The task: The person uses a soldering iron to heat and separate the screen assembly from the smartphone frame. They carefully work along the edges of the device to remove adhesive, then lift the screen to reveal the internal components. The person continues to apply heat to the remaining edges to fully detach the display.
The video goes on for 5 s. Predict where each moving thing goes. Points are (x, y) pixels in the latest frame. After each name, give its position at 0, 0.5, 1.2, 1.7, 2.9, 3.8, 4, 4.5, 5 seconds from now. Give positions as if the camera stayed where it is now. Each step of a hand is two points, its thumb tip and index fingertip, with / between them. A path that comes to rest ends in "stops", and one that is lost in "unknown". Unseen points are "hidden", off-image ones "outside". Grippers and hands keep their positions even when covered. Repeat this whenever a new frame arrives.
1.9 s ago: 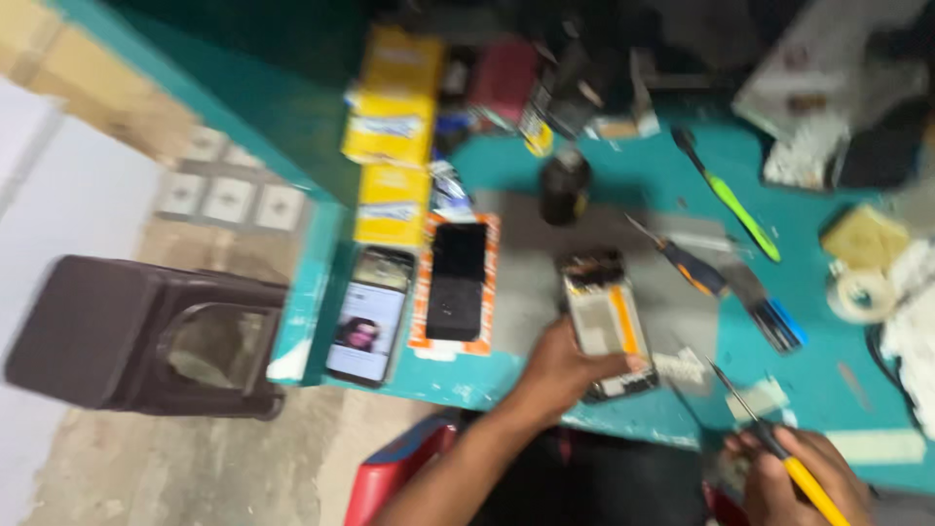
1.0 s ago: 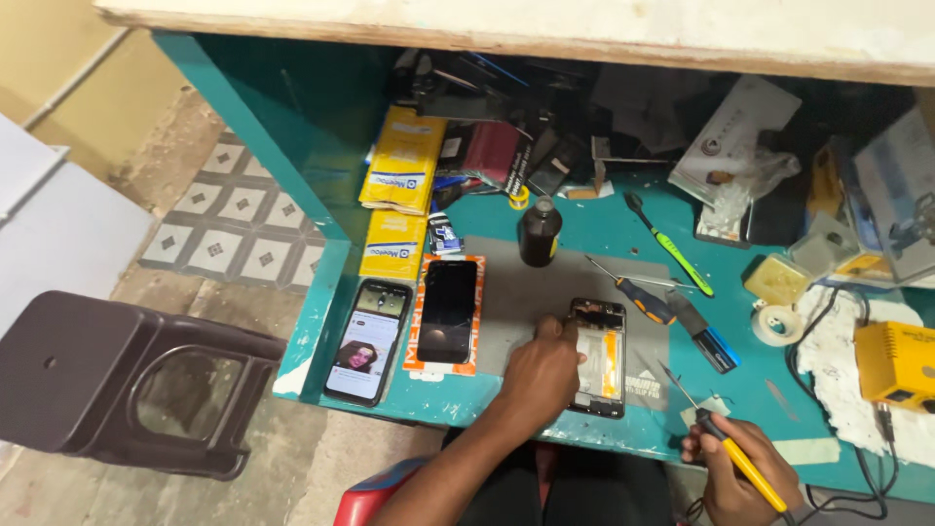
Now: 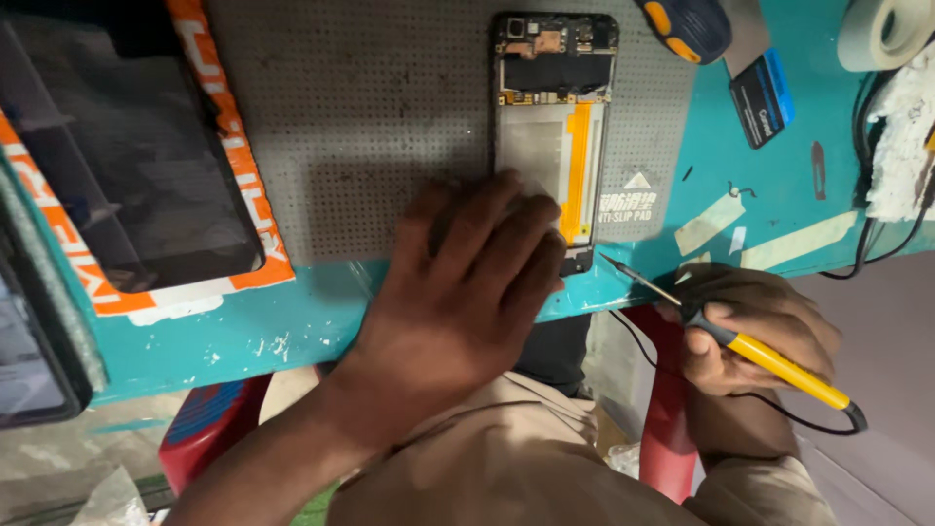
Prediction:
yellow-handled soldering iron: (733, 340) (721, 359) (716, 347) (720, 342) (769, 334) (750, 335) stops
opened smartphone frame with orange flex cable: (551, 143) (562, 161) (559, 153) stops
left hand: (549, 281)/(545, 237) (554, 280)/(541, 256) (553, 276)/(542, 244) (556, 277)/(541, 247) (558, 276)/(545, 243) (557, 277)/(540, 246) stops
right hand: (685, 328)/(717, 305) (684, 348)/(711, 323) (676, 337)/(704, 315) (678, 334)/(708, 312) (785, 349)/(793, 293) (689, 313)/(757, 299) (688, 311)/(755, 294) (692, 311)/(752, 290) (693, 318)/(746, 294)

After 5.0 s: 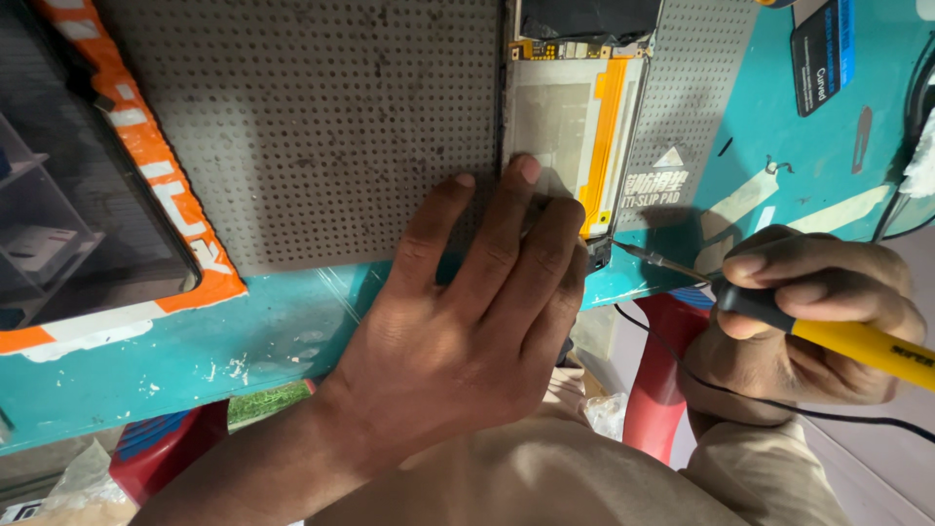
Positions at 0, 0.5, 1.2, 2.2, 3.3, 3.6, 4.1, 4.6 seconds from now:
left hand: (571, 275)/(547, 246) (569, 276)/(551, 240) (570, 273)/(549, 240) (565, 277)/(546, 237) (571, 273)/(547, 238) (569, 276)/(550, 240) (565, 276)/(543, 238) (556, 266)/(551, 225)

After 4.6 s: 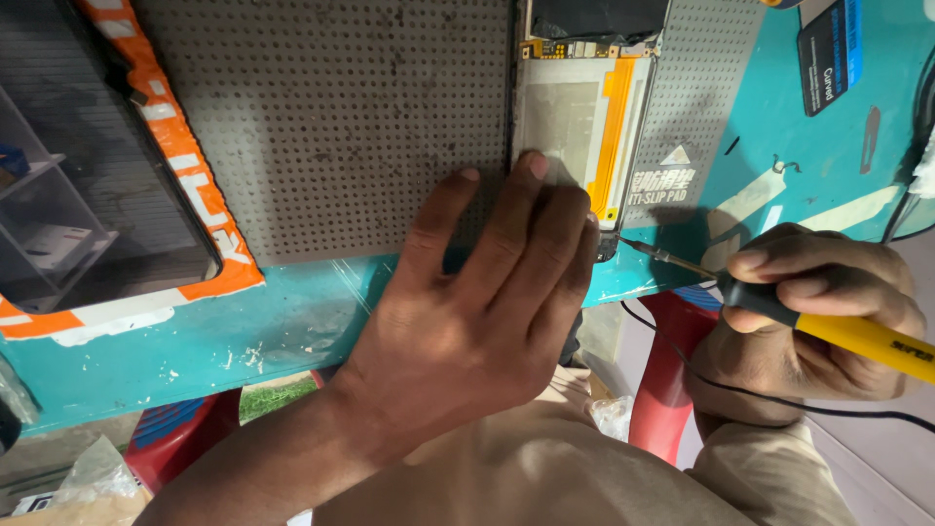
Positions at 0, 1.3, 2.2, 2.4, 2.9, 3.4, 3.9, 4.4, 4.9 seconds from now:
yellow-handled soldering iron: (801, 320) (802, 318) (803, 318) (802, 320) (796, 326) (801, 323) (791, 331) (785, 338) (793, 334)
right hand: (731, 308)/(795, 273) (729, 300)/(798, 270) (724, 290)/(796, 269) (724, 290)/(796, 274) (716, 286)/(787, 279) (712, 291)/(788, 280) (712, 320)/(782, 285) (721, 333)/(774, 302) (748, 349)/(780, 306)

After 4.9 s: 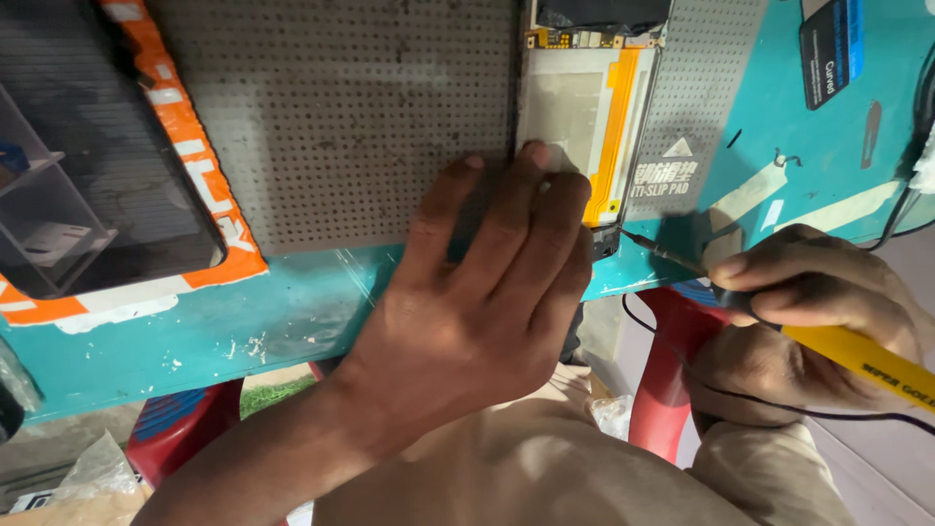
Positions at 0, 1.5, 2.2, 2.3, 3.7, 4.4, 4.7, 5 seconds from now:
yellow-handled soldering iron: (786, 326) (788, 320) (787, 321) (786, 321) (761, 302) (806, 281) (801, 262) (795, 252)
opened smartphone frame with orange flex cable: (587, 95) (585, 92) (586, 90) (586, 91) (565, 87) (583, 76) stops
left hand: (565, 263)/(550, 218) (578, 250)/(555, 216) (575, 251)/(551, 221) (572, 254)/(551, 220) (566, 263)/(547, 207) (567, 256)/(549, 202) (547, 248)/(549, 181) (552, 250)/(551, 185)
right hand: (742, 341)/(772, 298) (732, 330)/(768, 284) (727, 323)/(771, 283) (728, 327)/(769, 284) (754, 239)/(748, 241) (796, 235)/(782, 226) (797, 237)/(804, 190) (757, 246)/(819, 190)

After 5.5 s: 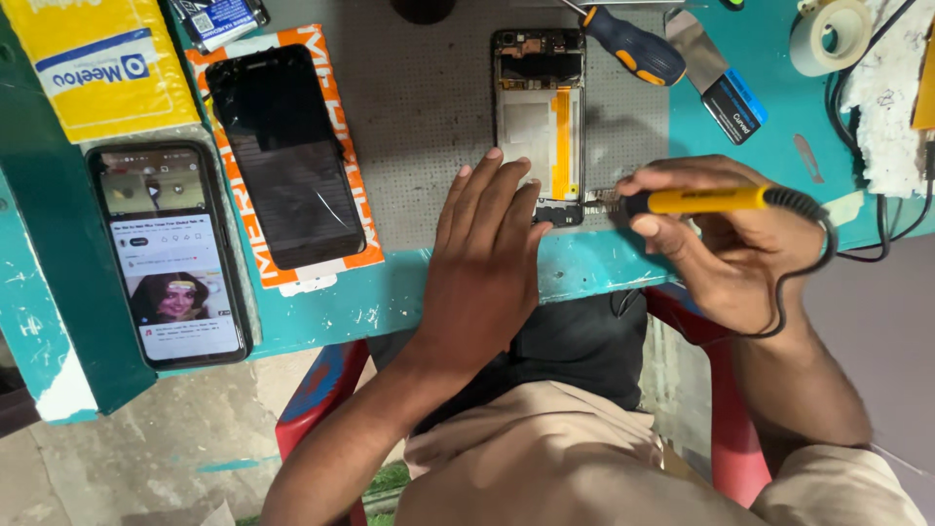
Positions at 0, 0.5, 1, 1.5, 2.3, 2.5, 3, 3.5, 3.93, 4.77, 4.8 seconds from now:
yellow-handled soldering iron: (663, 202) (659, 198) (660, 194) (659, 191) (617, 133) (636, 130) (629, 142) stops
opened smartphone frame with orange flex cable: (539, 129) (538, 128) (537, 124) (536, 121) (537, 100) (541, 98) (531, 107) (525, 103) (526, 108) stops
left hand: (539, 230)/(529, 187) (544, 233)/(531, 186) (544, 230)/(531, 192) (542, 233)/(529, 195) (537, 199)/(528, 159) (537, 194)/(530, 155) (532, 198)/(521, 165) (521, 192)/(513, 153) (513, 195)/(512, 152) (522, 213)/(519, 172) (523, 215)/(519, 173)
right hand: (641, 216)/(648, 173) (630, 213)/(642, 179) (651, 192)/(647, 173) (656, 189)/(646, 173) (617, 161)/(602, 134) (626, 162)/(616, 144) (617, 176)/(609, 167) (613, 176)/(603, 163) (619, 168)/(605, 163) (613, 161)/(601, 159) (613, 161)/(602, 158)

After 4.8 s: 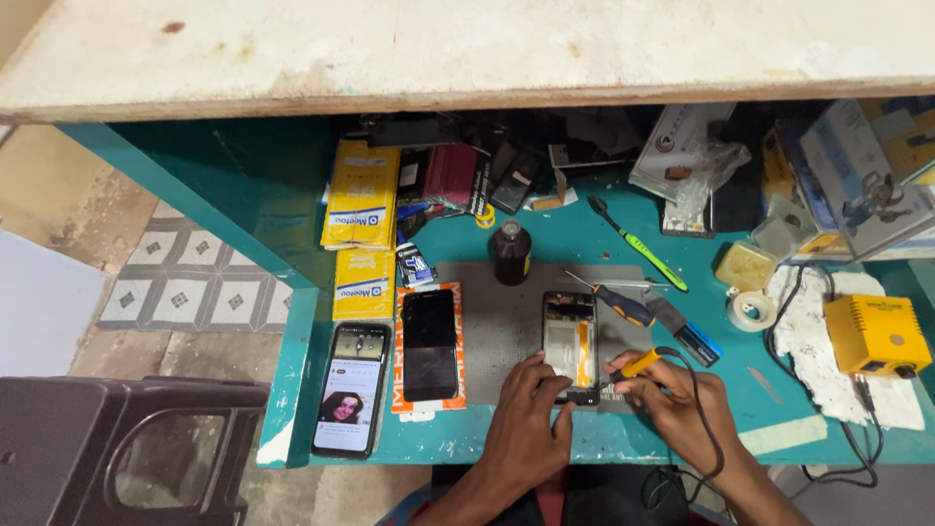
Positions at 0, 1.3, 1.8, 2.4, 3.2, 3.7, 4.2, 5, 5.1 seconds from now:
yellow-handled soldering iron: (631, 370) (627, 379) (630, 385) stops
left hand: (569, 411)/(567, 382) (565, 409)/(563, 380) (552, 403)/(560, 377) (564, 409)/(561, 378) (573, 416)/(565, 390) (572, 414)/(563, 390) stops

